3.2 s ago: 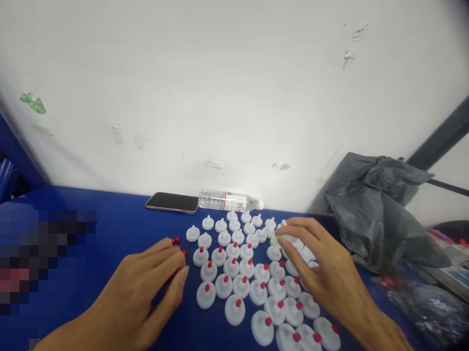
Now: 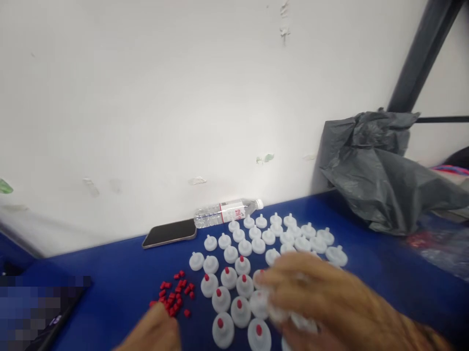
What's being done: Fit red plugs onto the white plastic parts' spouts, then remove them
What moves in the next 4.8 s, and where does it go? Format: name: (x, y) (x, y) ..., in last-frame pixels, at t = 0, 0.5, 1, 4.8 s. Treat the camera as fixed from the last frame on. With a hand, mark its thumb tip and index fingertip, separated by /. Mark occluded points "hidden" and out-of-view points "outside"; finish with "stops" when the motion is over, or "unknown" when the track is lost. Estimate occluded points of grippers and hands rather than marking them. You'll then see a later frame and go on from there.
white plastic spout cap: (277, 308) (266, 243) hidden hidden
white plastic spout cap: (243, 265) (243, 265) (243, 265) (252, 304)
right hand: (273, 301)/(268, 282) (276, 258)/(258, 248) (274, 275)/(251, 265) (245, 327)/(231, 327)

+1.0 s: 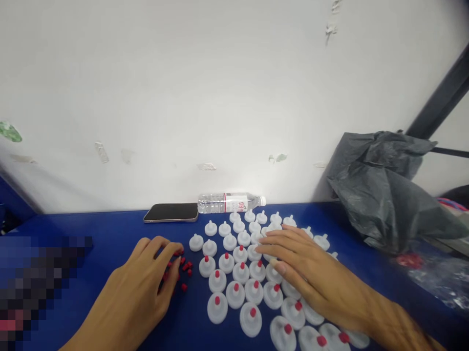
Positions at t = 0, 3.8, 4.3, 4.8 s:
white plastic spout cap: (240, 254) (246, 288) (246, 268) (246, 253)
right hand: (275, 265)/(253, 253) (246, 304)/(232, 302) unknown

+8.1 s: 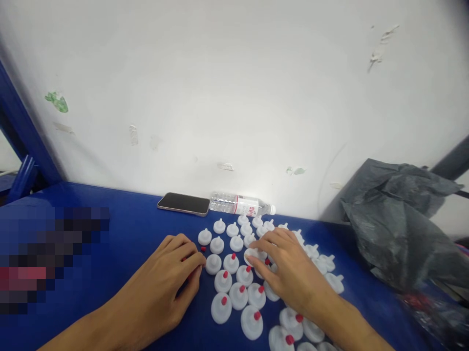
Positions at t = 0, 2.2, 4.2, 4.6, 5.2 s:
white plastic spout cap: (231, 262) (259, 251) (231, 262) stops
white plastic spout cap: (245, 275) (245, 275) (247, 339) (263, 287) (248, 267)
left hand: (197, 263)/(203, 279) (167, 228)/(160, 263) unknown
right hand: (251, 254)/(249, 251) (265, 256)/(247, 252) (226, 340)/(237, 333) (245, 299)/(248, 282) (254, 265)/(247, 269)

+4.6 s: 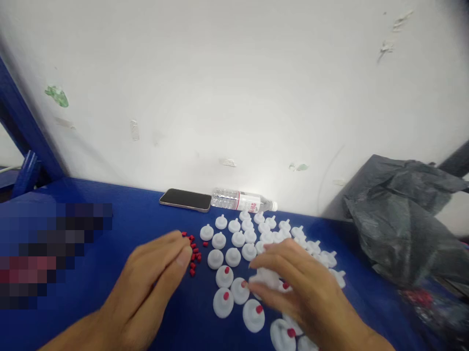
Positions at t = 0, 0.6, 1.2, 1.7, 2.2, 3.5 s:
white plastic spout cap: (265, 281) (251, 262) (247, 270) stops
white plastic spout cap: (224, 276) (224, 276) (225, 275) (240, 296) (265, 246) hidden
left hand: (171, 269)/(193, 276) (196, 252)/(199, 265) (211, 274)/(226, 280) (228, 299)/(227, 311) (193, 253)/(191, 274) (202, 301)/(206, 335)
right hand: (248, 292)/(251, 276) (257, 260)/(249, 263) (259, 264)/(248, 267) (234, 307)/(227, 277) (266, 251)/(260, 232) (234, 333)/(229, 316)

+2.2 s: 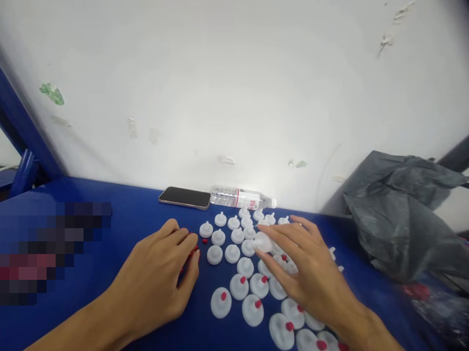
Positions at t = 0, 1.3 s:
left hand: (190, 250)/(189, 271) (199, 297)/(204, 330)
right hand: (264, 247)/(258, 228) (231, 327)/(227, 311)

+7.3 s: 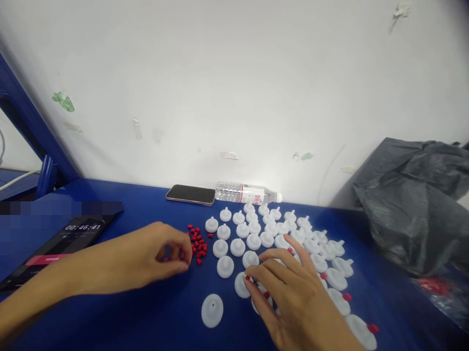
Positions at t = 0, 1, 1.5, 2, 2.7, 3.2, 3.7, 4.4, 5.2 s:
white plastic spout cap: (243, 285) (247, 300) (251, 306) (264, 271) (247, 286) (240, 290) stops
white plastic spout cap: (259, 301) (259, 301) (259, 301) (259, 301) (260, 301) (261, 301) (261, 305) (249, 292) (278, 245)
right hand: (254, 275)/(248, 280) (244, 300)/(236, 283) (233, 318)/(227, 283) (259, 276)/(251, 255) (249, 286)/(244, 288) (258, 295)/(264, 287) (260, 322)/(260, 298) (254, 296)/(240, 273) (281, 261)/(269, 243)

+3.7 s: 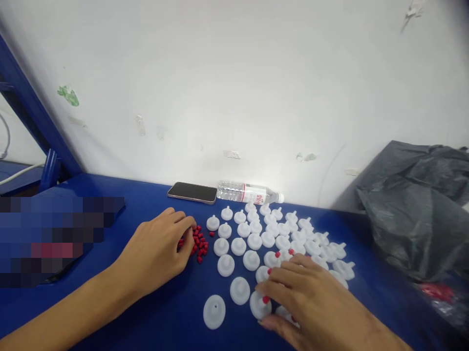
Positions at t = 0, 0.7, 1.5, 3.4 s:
white plastic spout cap: (214, 311) (214, 311) (214, 311) (221, 283)
white plastic spout cap: (261, 304) (250, 291) (280, 245) (261, 307)
white plastic spout cap: (264, 276) (264, 276) (264, 276) (276, 263)
left hand: (186, 229)/(192, 233) (234, 330)/(248, 298) unknown
right hand: (259, 321)/(260, 298) (255, 296)/(241, 272) (283, 262)/(272, 243) (278, 267)/(268, 261)

